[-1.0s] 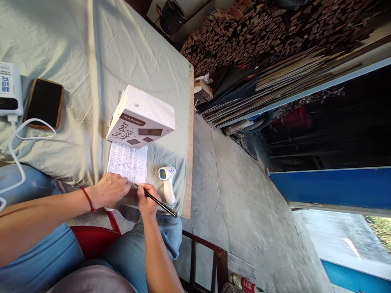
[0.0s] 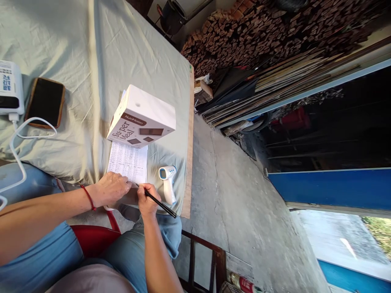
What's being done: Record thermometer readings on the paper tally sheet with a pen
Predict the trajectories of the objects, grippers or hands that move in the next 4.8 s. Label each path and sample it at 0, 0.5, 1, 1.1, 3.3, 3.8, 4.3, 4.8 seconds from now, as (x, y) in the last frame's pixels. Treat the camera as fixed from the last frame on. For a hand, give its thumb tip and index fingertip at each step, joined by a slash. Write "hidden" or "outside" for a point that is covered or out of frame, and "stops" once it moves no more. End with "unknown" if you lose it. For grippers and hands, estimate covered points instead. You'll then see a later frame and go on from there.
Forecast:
white infrared thermometer: (168, 181) (167, 179) (156, 170) (152, 165) (168, 181) stops
black pen: (158, 202) (176, 204) (175, 198) (171, 193) (164, 204) (156, 204) stops
left hand: (122, 186)/(124, 188) (103, 143)/(99, 140) (118, 132)/(118, 122) (119, 128)/(120, 121) (122, 174)/(119, 175) (122, 184)/(122, 188) stops
right hand: (141, 185)/(139, 188) (171, 188)/(175, 187) (156, 179)/(159, 178) (153, 174)/(156, 173) (154, 188)/(152, 185) (140, 189)/(138, 191) stops

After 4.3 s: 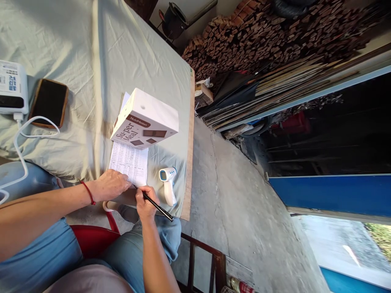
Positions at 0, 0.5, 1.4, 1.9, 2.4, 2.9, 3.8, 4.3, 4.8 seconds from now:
white infrared thermometer: (169, 182) (169, 182) (169, 182) (169, 182) (169, 182) (169, 182) (159, 167) (149, 146) (148, 143)
black pen: (155, 204) (155, 205) (156, 204) (156, 203) (156, 204) (165, 210) (177, 197) (163, 175) (163, 172)
white Super Meal box: (145, 120) (145, 120) (145, 120) (145, 120) (145, 120) (145, 120) (145, 119) (144, 110) (143, 110)
left hand: (123, 184)/(123, 188) (122, 184)/(124, 187) (123, 184)/(125, 187) (122, 184)/(125, 186) (122, 184)/(125, 187) (121, 184)/(123, 186) (120, 133)/(126, 120) (125, 123)/(124, 120) (123, 128)/(124, 118)
right hand: (139, 189)/(138, 191) (140, 189)/(139, 191) (141, 189)/(140, 191) (142, 189)/(140, 192) (143, 189)/(141, 191) (154, 192)/(151, 192) (159, 177)/(163, 177) (150, 154)/(151, 155) (150, 152)/(151, 153)

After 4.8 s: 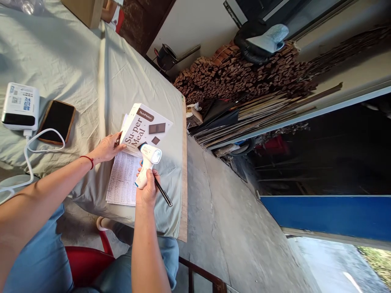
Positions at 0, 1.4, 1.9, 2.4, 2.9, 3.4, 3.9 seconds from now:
white infrared thermometer: (148, 162) (171, 206) stops
black pen: (162, 190) (159, 228) (156, 222) stops
white Super Meal box: (144, 131) (148, 143) stops
left hand: (125, 145)/(126, 137) (122, 185)/(118, 187) (127, 198)/(126, 200) (128, 198)/(128, 199) (129, 198)/(128, 200) (129, 198)/(127, 200) (128, 197)/(130, 196)
right hand: (150, 170)/(150, 171) (152, 209)/(149, 202) (139, 207)/(138, 208) stops

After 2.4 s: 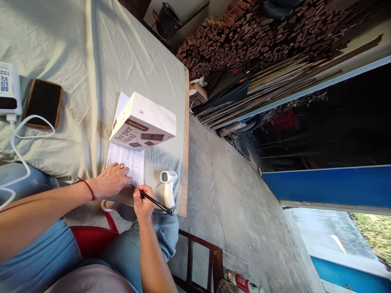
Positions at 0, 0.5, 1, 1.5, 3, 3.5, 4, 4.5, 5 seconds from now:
white infrared thermometer: (169, 186) (169, 186) (169, 186) (169, 186) (169, 186) (168, 182) (165, 177) (148, 144) (145, 143)
black pen: (153, 200) (154, 200) (154, 199) (154, 199) (156, 200) (173, 199) (175, 201) (159, 170) (155, 165)
white Super Meal box: (143, 122) (143, 122) (143, 122) (143, 122) (143, 122) (143, 122) (143, 122) (142, 111) (140, 109)
left hand: (126, 181)/(126, 182) (127, 181)/(126, 183) (127, 181)/(126, 183) (126, 179)/(128, 179) (125, 180)/(125, 182) (110, 163)/(109, 163) (117, 138)/(119, 123) (123, 126)/(119, 127) (122, 128)/(120, 123)
right hand: (137, 188)/(135, 190) (137, 188)/(136, 190) (137, 188)/(136, 190) (138, 188)/(137, 190) (140, 188)/(139, 190) (167, 189)/(174, 192) (163, 185)/(169, 188) (148, 152)/(150, 156) (145, 150)/(149, 155)

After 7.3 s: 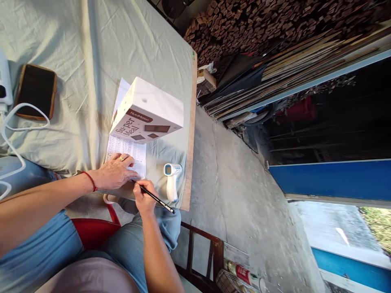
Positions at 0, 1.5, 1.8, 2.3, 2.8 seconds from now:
left hand: (130, 178)/(135, 178) (131, 177)/(136, 178) (130, 177)/(135, 177) (127, 175)/(132, 174) (113, 227)/(118, 227)
right hand: (138, 184)/(136, 185) (142, 184)/(140, 185) (141, 183)/(139, 185) (148, 180)/(145, 181) (158, 179)/(149, 172)

